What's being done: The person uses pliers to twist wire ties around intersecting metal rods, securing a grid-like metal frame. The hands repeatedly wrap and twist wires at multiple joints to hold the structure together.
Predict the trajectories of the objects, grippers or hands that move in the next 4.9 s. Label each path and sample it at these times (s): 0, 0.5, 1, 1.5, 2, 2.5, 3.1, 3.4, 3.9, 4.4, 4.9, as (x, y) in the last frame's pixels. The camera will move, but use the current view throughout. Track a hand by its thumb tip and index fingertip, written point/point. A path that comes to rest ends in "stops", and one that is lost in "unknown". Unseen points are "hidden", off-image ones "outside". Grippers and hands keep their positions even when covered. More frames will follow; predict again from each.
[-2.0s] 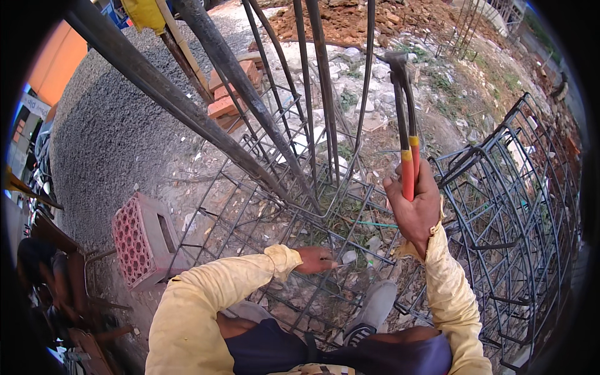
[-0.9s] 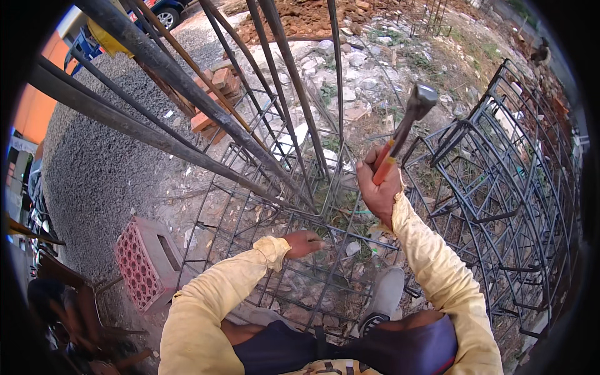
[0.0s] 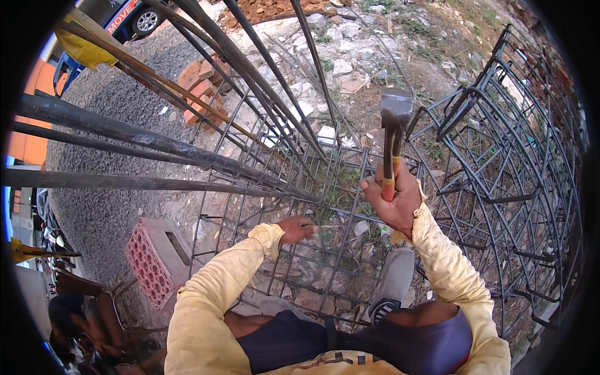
pliers with orange handles: (392, 150) (331, 190) (323, 138) (315, 141) (329, 138) (340, 139) (411, 145) (409, 147) (391, 155) (388, 168) (388, 168)
left hand: (317, 228)/(312, 231) (280, 187)/(287, 199) (285, 177)/(293, 194) (283, 177)/(290, 195) (286, 176)/(290, 194) (287, 176)/(290, 195) (280, 177)/(292, 191) (272, 193)/(281, 200) (246, 259)/(238, 250) (250, 267)/(249, 261) (292, 250)/(293, 248)
right hand: (365, 186)/(374, 173) (345, 202)/(347, 185) (360, 168)/(360, 157) (359, 162)/(356, 156) (371, 156)/(369, 151) (372, 167)/(371, 158) (402, 135)/(398, 136) (413, 130)/(406, 133) (393, 149)/(400, 139) (340, 222)/(340, 219) (297, 250)/(294, 235)

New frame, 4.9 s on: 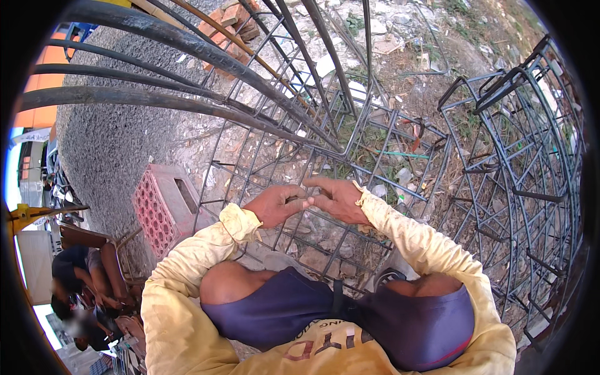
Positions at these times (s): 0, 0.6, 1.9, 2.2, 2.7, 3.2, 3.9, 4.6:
thin metal tie wire: (307, 196) (368, 185) (341, 160) (334, 163) (354, 163) (350, 161) (336, 153) (333, 152)
left hand: (308, 203)/(309, 202) (359, 189)/(359, 198) (314, 167)/(315, 172) (316, 183)/(321, 184) (352, 180)/(360, 185) (349, 168)/(361, 178) (317, 151)/(321, 147) (326, 149)/(330, 147)
right hand: (314, 204)/(312, 187) (384, 184)/(382, 181) (363, 152)/(359, 150) (354, 155)/(349, 153) (351, 164)/(349, 154) (350, 162)/(351, 159) (342, 144)/(356, 155) (341, 146)/(354, 158)

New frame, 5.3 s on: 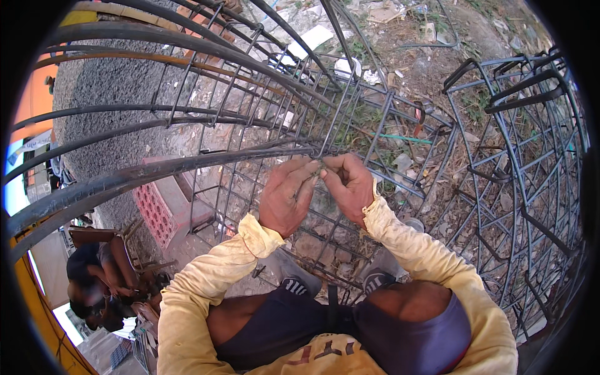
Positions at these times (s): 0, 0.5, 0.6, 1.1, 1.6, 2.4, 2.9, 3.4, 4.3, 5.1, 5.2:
pliers with orange handles: (419, 119) (419, 119) (419, 119) (419, 119) (419, 119) (419, 119) (420, 114) (478, 105) (352, 220) (351, 204) (344, 214)
thin metal tie wire: (320, 164) (315, 162) (316, 161) (323, 157) (320, 154) (315, 154) (315, 151) (317, 155) (324, 156) stops
left hand: (309, 182)/(313, 165) (301, 171)/(301, 162) (295, 159)/(302, 155) (296, 151)/(309, 143) (301, 151)/(314, 141) (300, 146)/(312, 139) (304, 146)/(316, 138) (300, 148)/(305, 153) (307, 140)/(311, 134) (309, 137)/(315, 133) (308, 136)/(316, 134)
right hand: (323, 175)/(326, 165) (325, 161)/(328, 165) (326, 156)/(325, 166) (336, 161)/(351, 146) (338, 158)/(332, 152) (329, 151)/(328, 164) (415, 121)/(423, 120) (477, 134)/(463, 123) (351, 230)/(346, 207) (349, 194)/(357, 194) (344, 200)/(347, 204)

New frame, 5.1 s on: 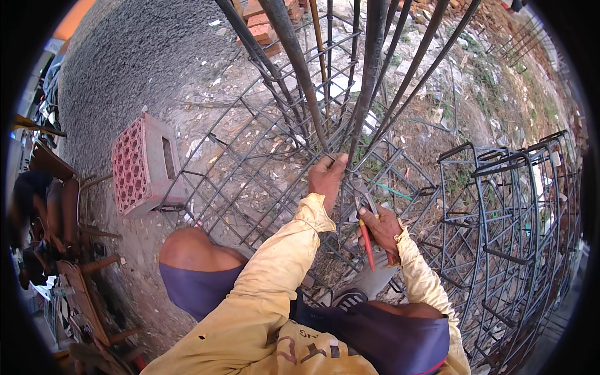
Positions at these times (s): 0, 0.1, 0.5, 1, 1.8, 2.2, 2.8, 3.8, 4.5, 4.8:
pliers with orange handles: (367, 217) (363, 222) (371, 215) (364, 219) (368, 214) (362, 218) (370, 219) (377, 209) (370, 215) (362, 218)
left hand: (343, 157)/(344, 156) (344, 156)/(345, 158) (345, 157)/(346, 158) (343, 158)/(343, 159) (343, 159)/(344, 159) (342, 160)/(341, 160) (372, 193)/(377, 207) (373, 179)/(379, 193) (373, 198)/(365, 212) (366, 209)/(362, 228)
right hand: (360, 212)/(362, 216) (358, 214)/(354, 221) (367, 227)/(375, 217) (366, 223)/(357, 232) (364, 235)/(369, 228) (364, 228)/(358, 234) (375, 225)/(359, 236) (384, 230)/(392, 211) (352, 237)/(354, 247) (345, 236)/(336, 245)

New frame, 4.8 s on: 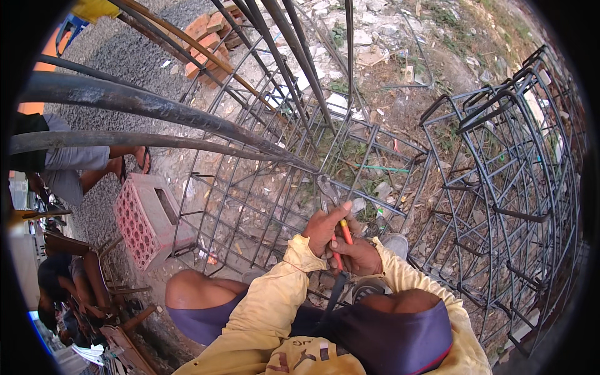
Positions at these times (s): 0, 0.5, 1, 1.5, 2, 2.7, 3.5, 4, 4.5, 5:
pliers with orange handles: (337, 222) (330, 226) (326, 226) (341, 212) (344, 212) (350, 209) (353, 210) (361, 211) (366, 220) (369, 203)
left hand: (347, 207)/(351, 225) (333, 203)/(344, 217) (338, 209)/(337, 225) (341, 193)/(344, 209) (347, 191)/(352, 211) (374, 257)/(362, 252) (407, 236)/(397, 265) (349, 202)/(347, 202) (358, 201)/(361, 203) (351, 191)/(354, 191)
right hand: (335, 240)/(330, 250) (326, 232)/(318, 245) (320, 234)/(314, 246) (348, 236)/(352, 221) (348, 245)/(347, 247) (352, 231)/(361, 233) (377, 227)/(362, 234) (368, 221)/(368, 221) (383, 236)/(371, 238) (405, 229)/(379, 224)

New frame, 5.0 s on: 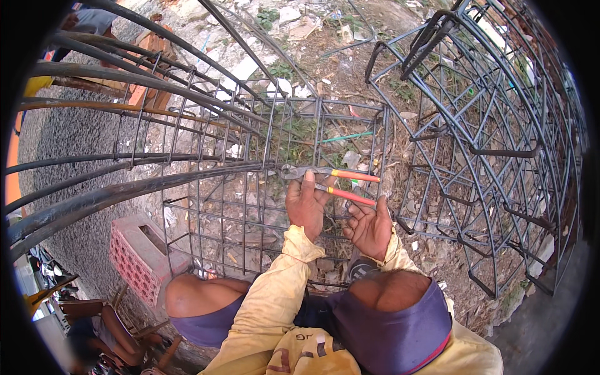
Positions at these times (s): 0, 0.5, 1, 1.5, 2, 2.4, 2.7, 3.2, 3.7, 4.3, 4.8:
left hand: (307, 174)/(312, 173) (324, 182)/(322, 183) (334, 186)/(328, 175) (323, 163)/(326, 154) (298, 157)/(309, 150) (308, 160)/(311, 154) (305, 158)/(313, 147) (314, 159)/(316, 153) (294, 156)/(302, 152) (273, 131)/(256, 131) (275, 142)/(275, 142)
right hand: (381, 195)/(351, 198) (399, 192)/(378, 190) (395, 170)/(378, 166) (379, 185)/(366, 181) (383, 191)/(378, 178) (376, 155)/(376, 136) (337, 172)/(329, 171) (343, 178)/(325, 183) (343, 184)/(330, 183) (297, 107)/(291, 106) (277, 111)/(277, 112)

